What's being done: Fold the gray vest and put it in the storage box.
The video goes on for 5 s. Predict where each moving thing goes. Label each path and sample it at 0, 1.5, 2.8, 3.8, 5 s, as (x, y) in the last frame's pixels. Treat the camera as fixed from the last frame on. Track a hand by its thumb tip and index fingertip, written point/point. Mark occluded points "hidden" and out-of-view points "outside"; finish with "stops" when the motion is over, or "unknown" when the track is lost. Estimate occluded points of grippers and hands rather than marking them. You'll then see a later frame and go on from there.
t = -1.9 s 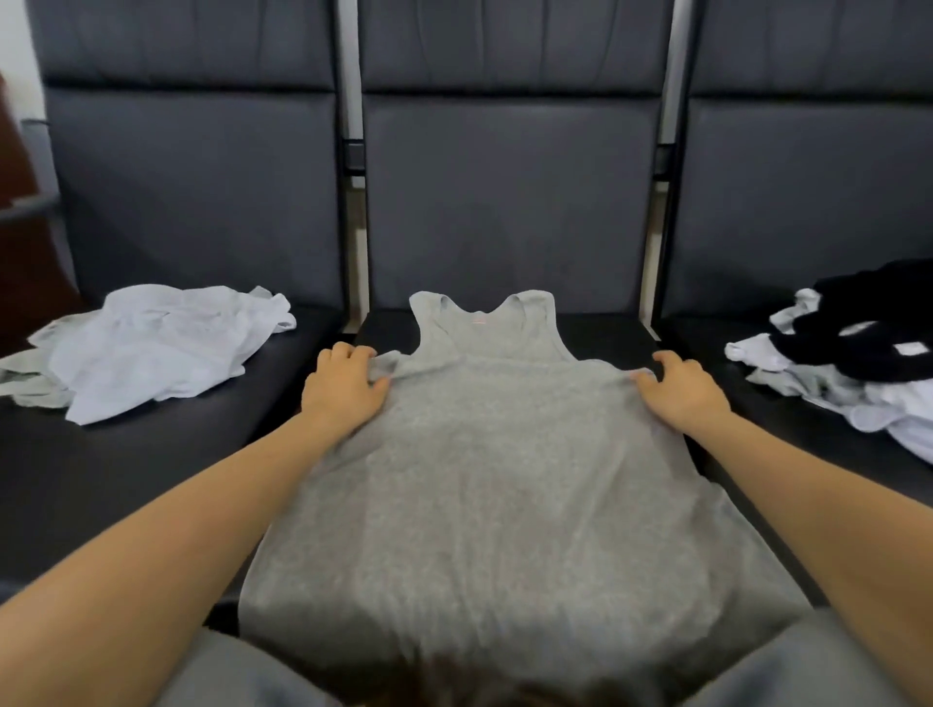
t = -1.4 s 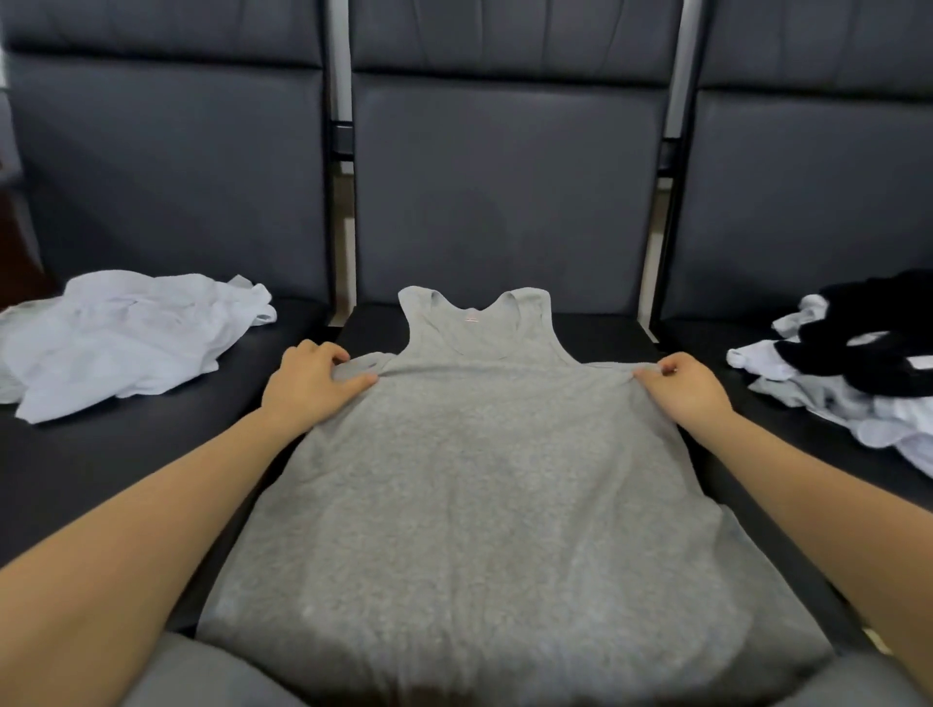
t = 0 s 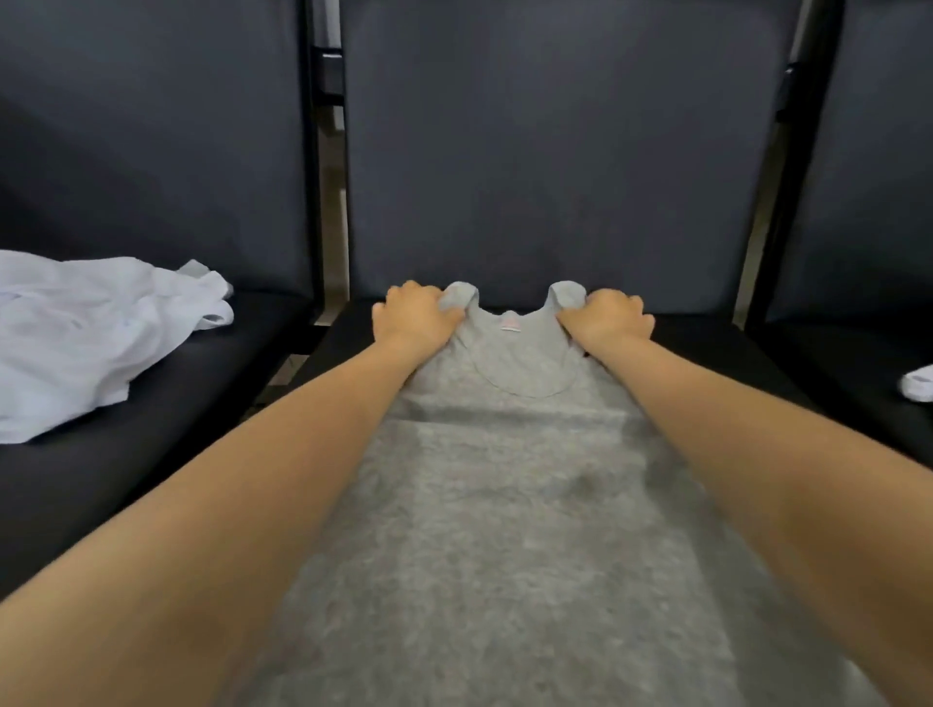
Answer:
gray vest: (518, 503) (548, 618) (574, 567) (560, 498) (598, 667)
left hand: (457, 297)/(439, 312) (435, 415)/(384, 383) (513, 494)/(480, 521) (524, 602)/(485, 541) (237, 585)/(147, 681)
right hand: (566, 300)/(585, 309) (635, 428)/(674, 442) (633, 483)/(643, 506) (636, 590)/(651, 598) outside

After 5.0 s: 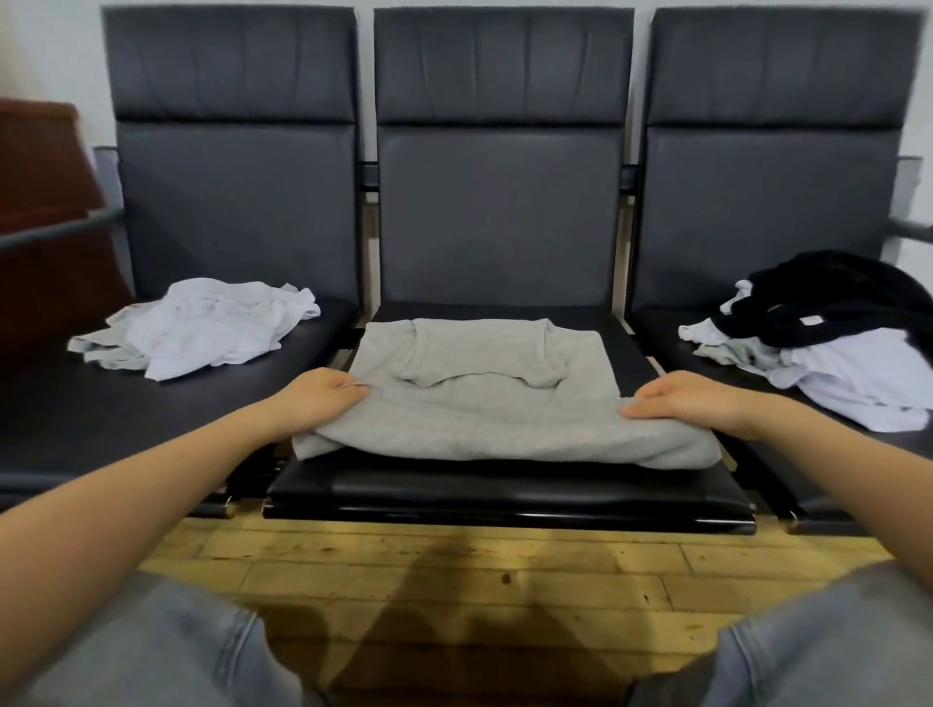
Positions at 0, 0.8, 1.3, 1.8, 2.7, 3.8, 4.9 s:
gray vest: (493, 401) (485, 374) (487, 375) (489, 362) (498, 378) (478, 378) (521, 374)
left hand: (365, 385)/(341, 407) (359, 308)/(354, 327) (379, 315)/(362, 307) (469, 346)/(461, 352) (475, 369)/(464, 380) (426, 363)/(431, 366) (466, 364)/(467, 369)
right hand: (615, 410)/(654, 418) (586, 321)/(594, 334) (575, 312)/(590, 310) (571, 349)/(596, 360) (601, 348)/(627, 377) (495, 330)/(499, 343) (564, 339)/(579, 345)

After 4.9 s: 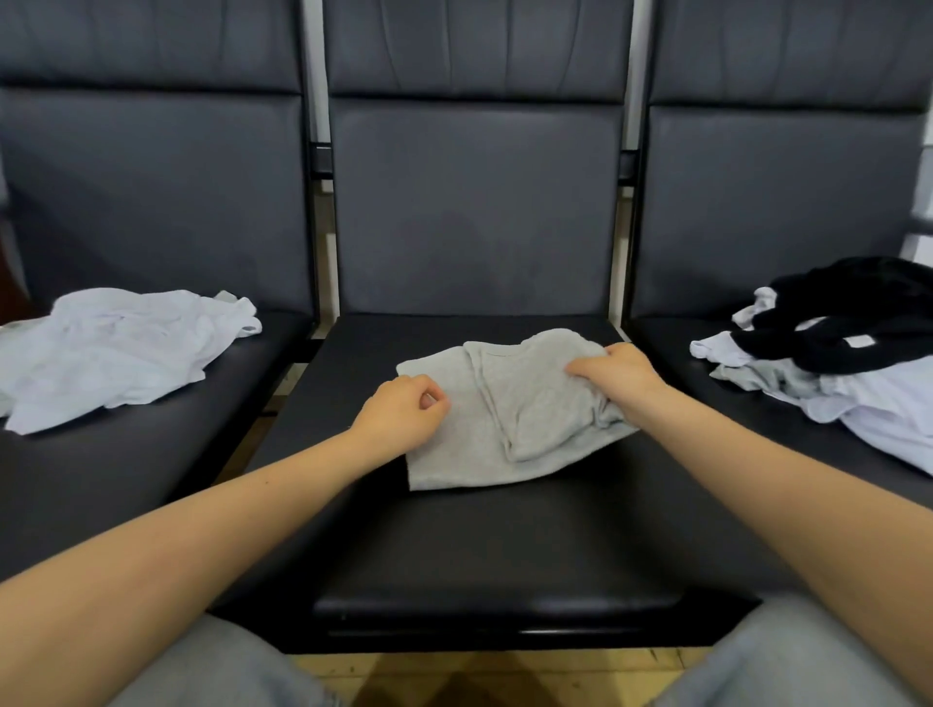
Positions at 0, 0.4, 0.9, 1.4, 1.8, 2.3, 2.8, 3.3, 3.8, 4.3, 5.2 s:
gray vest: (510, 408) (480, 405) (460, 416) (421, 420) (410, 426) (393, 423) (454, 370) (392, 326) (302, 343) (159, 341) outside
left hand: (441, 398)/(443, 404) (399, 389)/(427, 388) (452, 390)/(429, 404) (386, 376)/(372, 396) (405, 376)/(388, 385) (362, 387)/(349, 401) (387, 325)/(437, 373) (351, 271)/(391, 287) (240, 309)/(255, 316) outside/(75, 288) outside
right hand: (564, 366)/(582, 371) (494, 335)/(506, 341) (493, 403)/(503, 406) (476, 391)/(497, 409) (445, 400)/(475, 425) (394, 427)/(439, 437) (465, 340)/(450, 336) (447, 350)/(426, 384) (386, 367)/(391, 354) (303, 332)/(313, 336) outside

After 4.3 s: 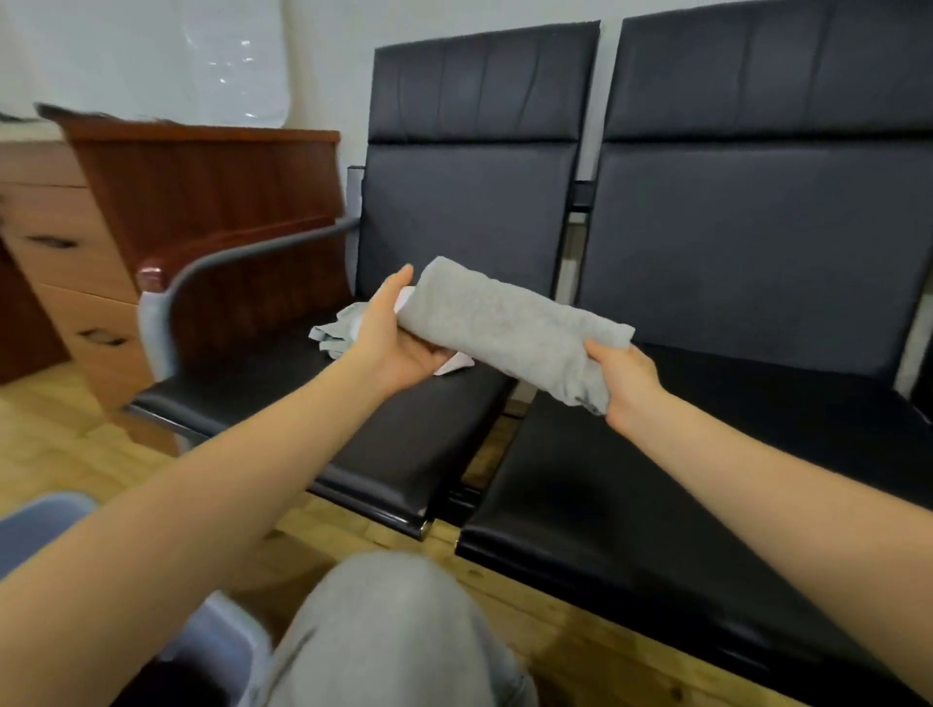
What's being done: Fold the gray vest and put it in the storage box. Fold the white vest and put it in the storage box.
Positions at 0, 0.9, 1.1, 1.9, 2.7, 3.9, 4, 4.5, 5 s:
gray vest: (513, 332) outside outside outside hidden hidden hidden hidden hidden
white vest: (449, 361) (449, 361) (449, 361) (449, 361) (404, 330) (734, 377) (731, 422) (689, 482) (704, 450)
left hand: (416, 271)/(448, 288) outside outside (172, 405)/(202, 426) (352, 340)/(346, 344) (628, 212)/(638, 230) (632, 291)/(636, 303) (576, 377)/(585, 385) (608, 385)/(609, 414)
right hand: (580, 342)/(579, 346) (94, 630)/(121, 606) (79, 661)/(112, 637) (268, 400)/(257, 408) (402, 330)/(419, 348) (924, 175)/(906, 197) (889, 292)/(883, 310) (693, 393)/(684, 388) (724, 334)/(725, 351)

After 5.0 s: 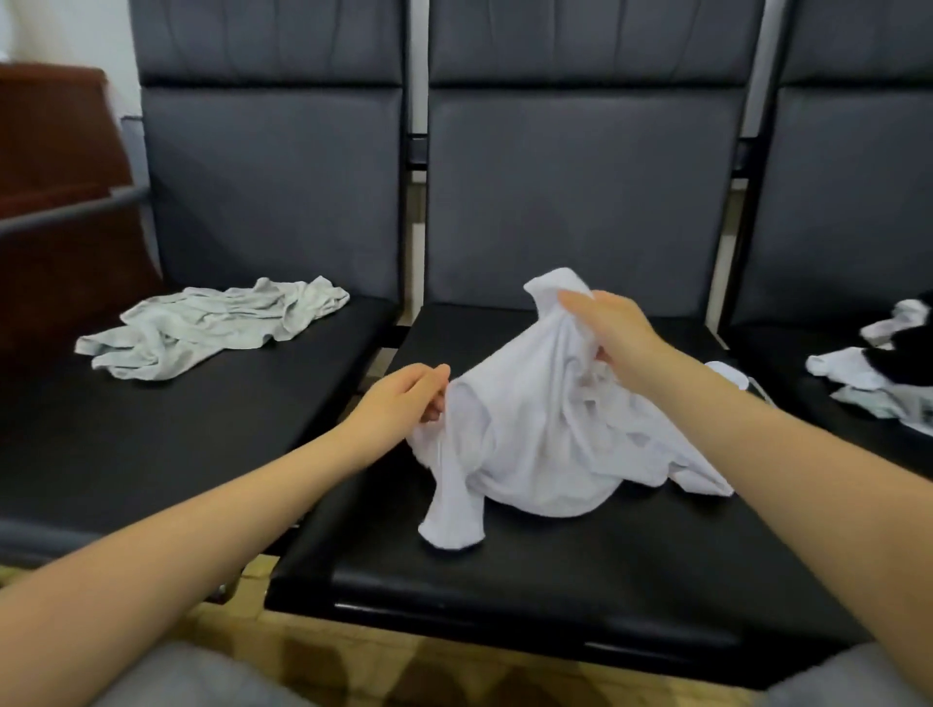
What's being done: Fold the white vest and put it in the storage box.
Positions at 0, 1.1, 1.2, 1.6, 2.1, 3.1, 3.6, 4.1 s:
white vest: (547, 423) (597, 426) (597, 416) (614, 418) (607, 436) (621, 427) (641, 430) (651, 419)
left hand: (447, 367)/(452, 398) (476, 362)/(486, 374) (461, 326)/(481, 337) (493, 345)/(499, 350) (474, 387)/(491, 401) (549, 364)/(562, 412) (595, 398)/(582, 433) (572, 396)/(587, 392)
right hand: (556, 297)/(560, 315) (579, 355)/(612, 373) (586, 318)/(621, 339) (625, 314)/(637, 335) (564, 356)/(561, 358) (659, 369)/(668, 379) (682, 379)/(667, 375) (707, 340)/(693, 352)

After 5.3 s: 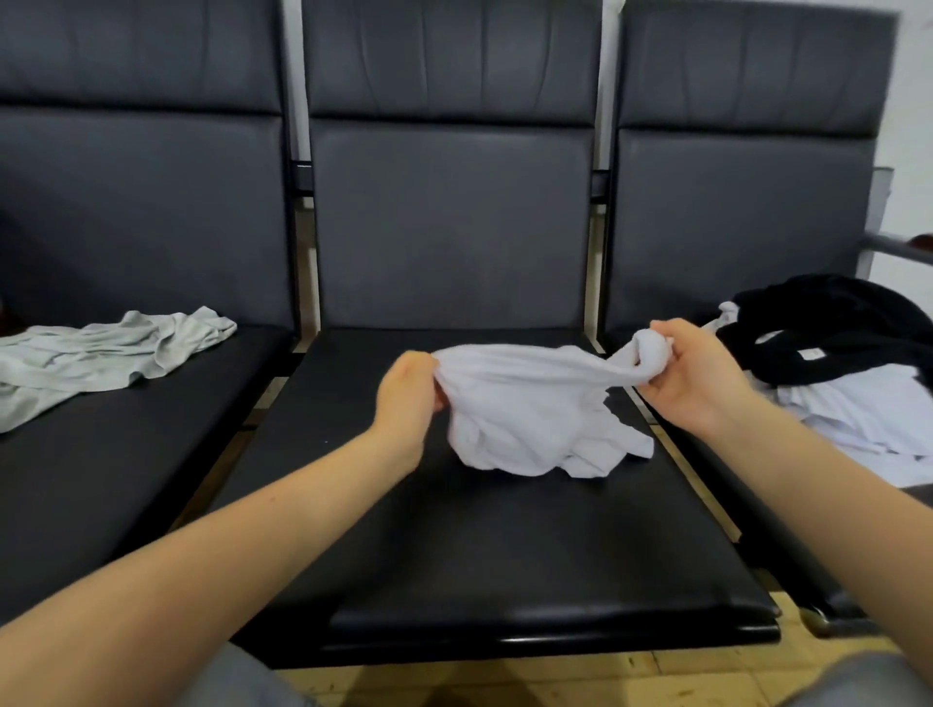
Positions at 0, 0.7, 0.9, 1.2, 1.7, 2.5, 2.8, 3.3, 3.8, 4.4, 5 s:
white vest: (536, 408) (549, 431) (541, 424) (504, 426) (507, 424) (476, 430) (496, 431) (460, 422) (464, 409) (480, 231) (449, 8)
left hand: (432, 371)/(437, 362) (553, 430)/(556, 401) (504, 411)/(478, 427) (445, 350)/(435, 372) (465, 450)/(453, 463) (351, 399)/(347, 402) (412, 437)/(377, 452) (365, 339)/(364, 363) (337, 315)/(356, 333) outside unknown
right hand: (644, 330)/(643, 337) (622, 349)/(600, 351) (631, 316)/(615, 311) (581, 403)/(590, 380) (525, 431)/(530, 425) (490, 397)/(516, 412) (499, 366)/(518, 381) (557, 384)/(544, 407) (560, 324)/(571, 337) outside outside

